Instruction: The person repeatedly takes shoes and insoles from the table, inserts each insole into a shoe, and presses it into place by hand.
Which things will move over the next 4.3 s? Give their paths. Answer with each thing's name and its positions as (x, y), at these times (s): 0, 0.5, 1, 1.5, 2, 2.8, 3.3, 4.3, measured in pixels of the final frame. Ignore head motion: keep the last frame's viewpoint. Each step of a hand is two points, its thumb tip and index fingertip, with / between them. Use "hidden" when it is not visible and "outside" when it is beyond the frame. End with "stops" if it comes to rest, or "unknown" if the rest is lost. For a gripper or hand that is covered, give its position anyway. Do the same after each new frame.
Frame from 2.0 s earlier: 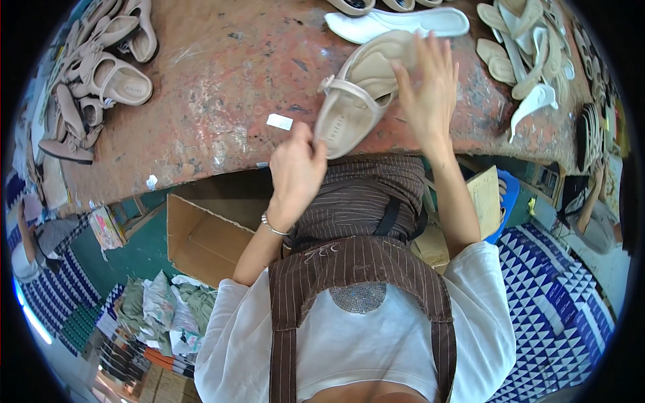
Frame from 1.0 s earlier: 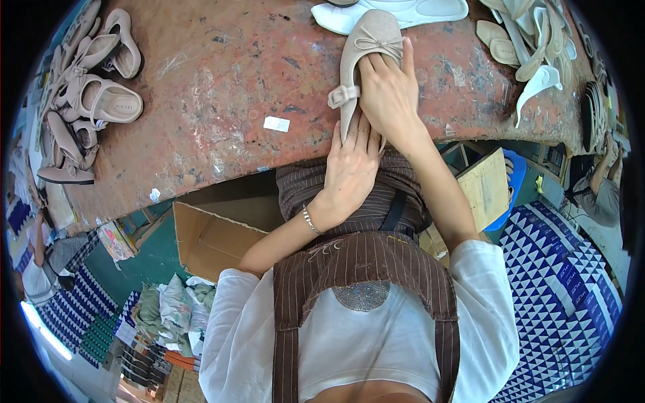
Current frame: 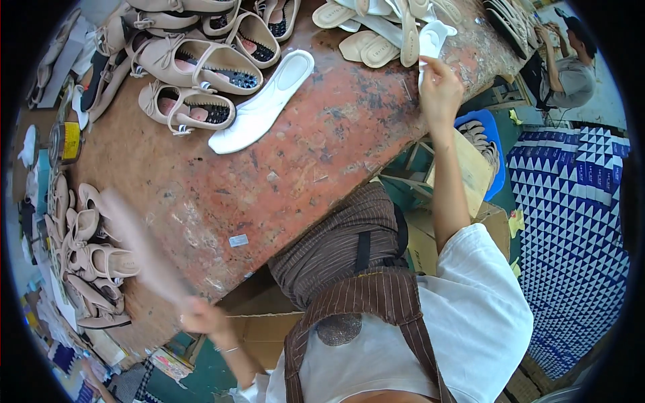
beige shoe with bow and strap: (186, 108) (187, 107) (108, 249) (276, 210) (273, 210) (282, 211) (284, 176) (286, 157)
beige insole with white underside: (429, 50) (467, 70) (390, 132) (332, 186) (286, 202) (288, 205) (280, 165) (284, 161)
left hand: (185, 294)/(189, 294) (192, 117)/(167, 116) (111, 268)/(88, 256) (252, 217)/(233, 197) (266, 225)/(237, 218) (241, 221)/(240, 218) (311, 217)/(301, 227) (332, 209)/(320, 186)
right hand: (413, 72)/(417, 62) (480, 92)/(474, 58) (406, 90)/(380, 66) (348, 193)/(330, 183) (283, 212)/(274, 211) (298, 216)/(268, 219) (285, 122)/(276, 104) (295, 169)/(278, 142)

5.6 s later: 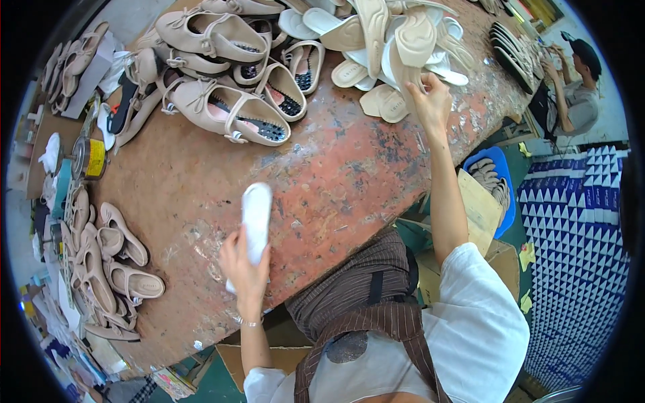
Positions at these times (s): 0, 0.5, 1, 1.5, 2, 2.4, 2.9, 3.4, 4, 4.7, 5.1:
beige shoe with bow and strap: (226, 111) (226, 111) (225, 108) (251, 238) (270, 255) (263, 260) (270, 259) (260, 238) (262, 230) (262, 225) (253, 224)
beige insole with white underside: (411, 71) (375, 154) (403, 187) (370, 188) (291, 238) (265, 259) (270, 258) (252, 243) (265, 232) (255, 219) hidden
beige insole with white underside: (252, 232) (321, 173) stops
left hand: (269, 249)/(244, 226) (360, 106)/(355, 100) (261, 119)/(219, 113) (215, 257)/(214, 236) (247, 288)/(224, 289) (248, 281)/(226, 279) (234, 279)/(229, 277) (262, 282)/(260, 286) (325, 264)/(297, 248) (322, 264)/(300, 250) (309, 268)/(294, 256)
right hand: (406, 83)/(416, 81) (382, 164)/(384, 118) (414, 206)/(390, 191) (365, 178)/(344, 156) (294, 246)/(277, 247) (262, 272)/(256, 273) (268, 280)/(244, 288) (257, 214)/(245, 206) (268, 248)/(248, 238) (259, 242)/(248, 230) (250, 236)/(251, 230)

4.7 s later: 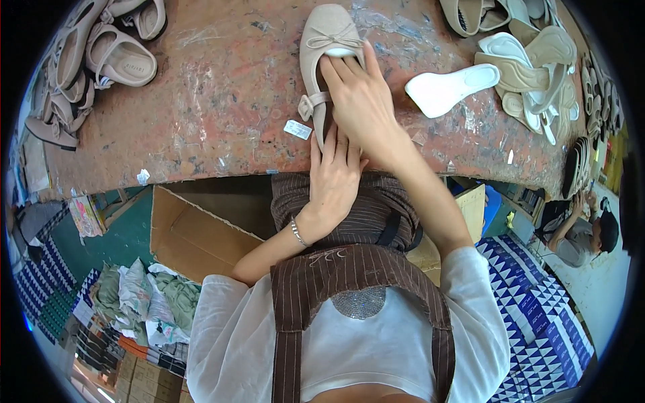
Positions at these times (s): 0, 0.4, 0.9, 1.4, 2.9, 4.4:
beige shoe with bow and strap: (333, 79) (308, 73) (226, 51) (106, 48) stops
beige shoe with bow and strap: hidden hidden hidden hidden (337, 114) (316, 116)
beige insole with white underside: hidden hidden (504, 68) (535, 132) (429, 127) (332, 114)
beige insole with white underside: (450, 88) (450, 88) (450, 88) (498, 71) (493, 86) (493, 86)
left hand: (360, 161)/(353, 132) (344, 156)/(342, 133) (151, 25)/(108, 11) (504, 87)/(504, 66) (332, 152)/(330, 128) (255, 110)/(256, 111)
right hand: (333, 90)/(329, 69) (321, 77)/(322, 72) (506, 58)/(534, 87) (545, 115)/(554, 104) (425, 148)/(422, 122) (334, 133)/(324, 120)

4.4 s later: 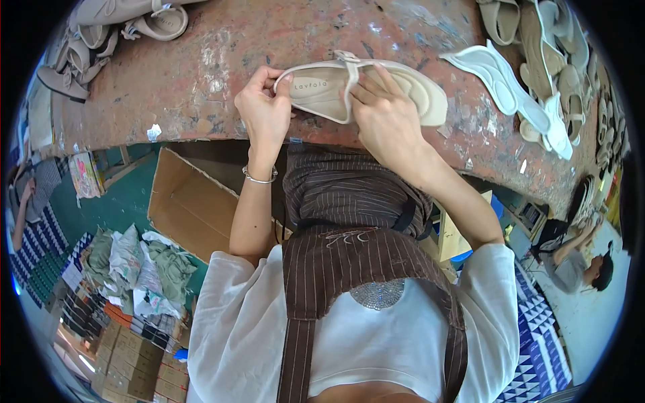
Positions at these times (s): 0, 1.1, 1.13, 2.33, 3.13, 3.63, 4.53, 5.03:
beige shoe with bow and strap: (351, 91) (380, 72) (379, 73) hidden hidden hidden hidden hidden
beige shoe with bow and strap: hidden hidden hidden hidden (372, 94) (357, 96) (356, 100) (395, 81)
beige insole with white underside: (365, 93) (379, 77) (379, 77) hidden hidden hidden hidden hidden
beige insole with white underside: (486, 73) (486, 73) (486, 73) (488, 66) (518, 139) (386, 104) (369, 101) (409, 73)
left hand: (286, 77)/(286, 78) (385, 161)/(388, 134) (384, 160)/(388, 134) unknown
right hand: (365, 111)/(356, 96) (379, 78)/(378, 61) (378, 77)/(377, 63) (467, 84)/(484, 65) (534, 139)/(514, 94) (372, 113)/(364, 104) (363, 119)/(350, 103) (423, 72)/(436, 51)

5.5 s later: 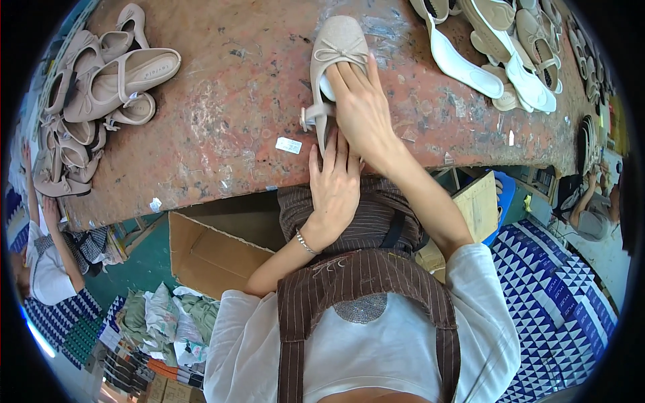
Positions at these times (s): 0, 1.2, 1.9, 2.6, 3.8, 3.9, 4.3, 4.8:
beige shoe with bow and strap: (339, 89) (81, 66) (81, 80) stops
beige shoe with bow and strap: hidden outside (368, 16) (318, 116) (317, 118) (317, 117) (337, 101) (348, 89)
beige insole with white underside: hidden (470, 6) (531, 133) (348, 115) (336, 109) (334, 110) (339, 90) (354, 107)
left hand: (356, 167)/(351, 139) (123, 112)/(103, 108) (297, 21)/outside (281, 131)/(252, 116) (254, 117)/(251, 117) (252, 116)/(249, 117) (298, 142)/(291, 148) (364, 162)/(359, 130)
right hand: (339, 93)/(333, 68) (472, 31)/(480, 23) (549, 122)/(539, 100) (332, 127)/(317, 119) (309, 131)/(274, 130) (311, 128)/(291, 121) (364, 61)/(371, 37) (353, 120)/(344, 95)

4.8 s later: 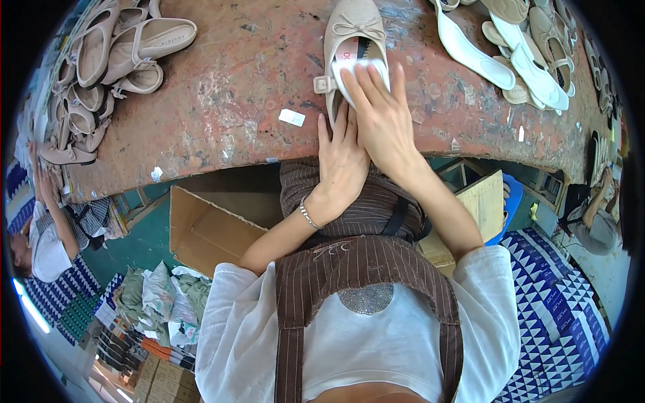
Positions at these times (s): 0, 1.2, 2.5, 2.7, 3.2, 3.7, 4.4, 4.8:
beige shoe with bow and strap: (355, 65) (330, 49) (83, 53) stops
beige shoe with bow and strap: hidden hidden (327, 100) (324, 99) (320, 103) (324, 108) (349, 72) (348, 67)
beige insole with white underside: (361, 85) (318, 65) hidden hidden hidden hidden hidden hidden
beige insole with white underside: hidden hidden (403, 105) (355, 102) (335, 101) (338, 105) (358, 85) (347, 64)
left hand: (368, 143)/(365, 109) (311, 127)/(312, 104) (270, 116)/(247, 105) (286, 116)/(255, 101) (284, 109)/(263, 103) (264, 102)/(265, 102) (374, 155)/(363, 122) (366, 146)/(359, 117)
right hand: (358, 96)/(350, 70) (376, 73)/(358, 53) (394, 121)/(378, 99) (346, 113)/(333, 104) (319, 115)/(306, 109) (323, 125)/(299, 114) (376, 97)/(367, 80) (353, 74)/(343, 46)

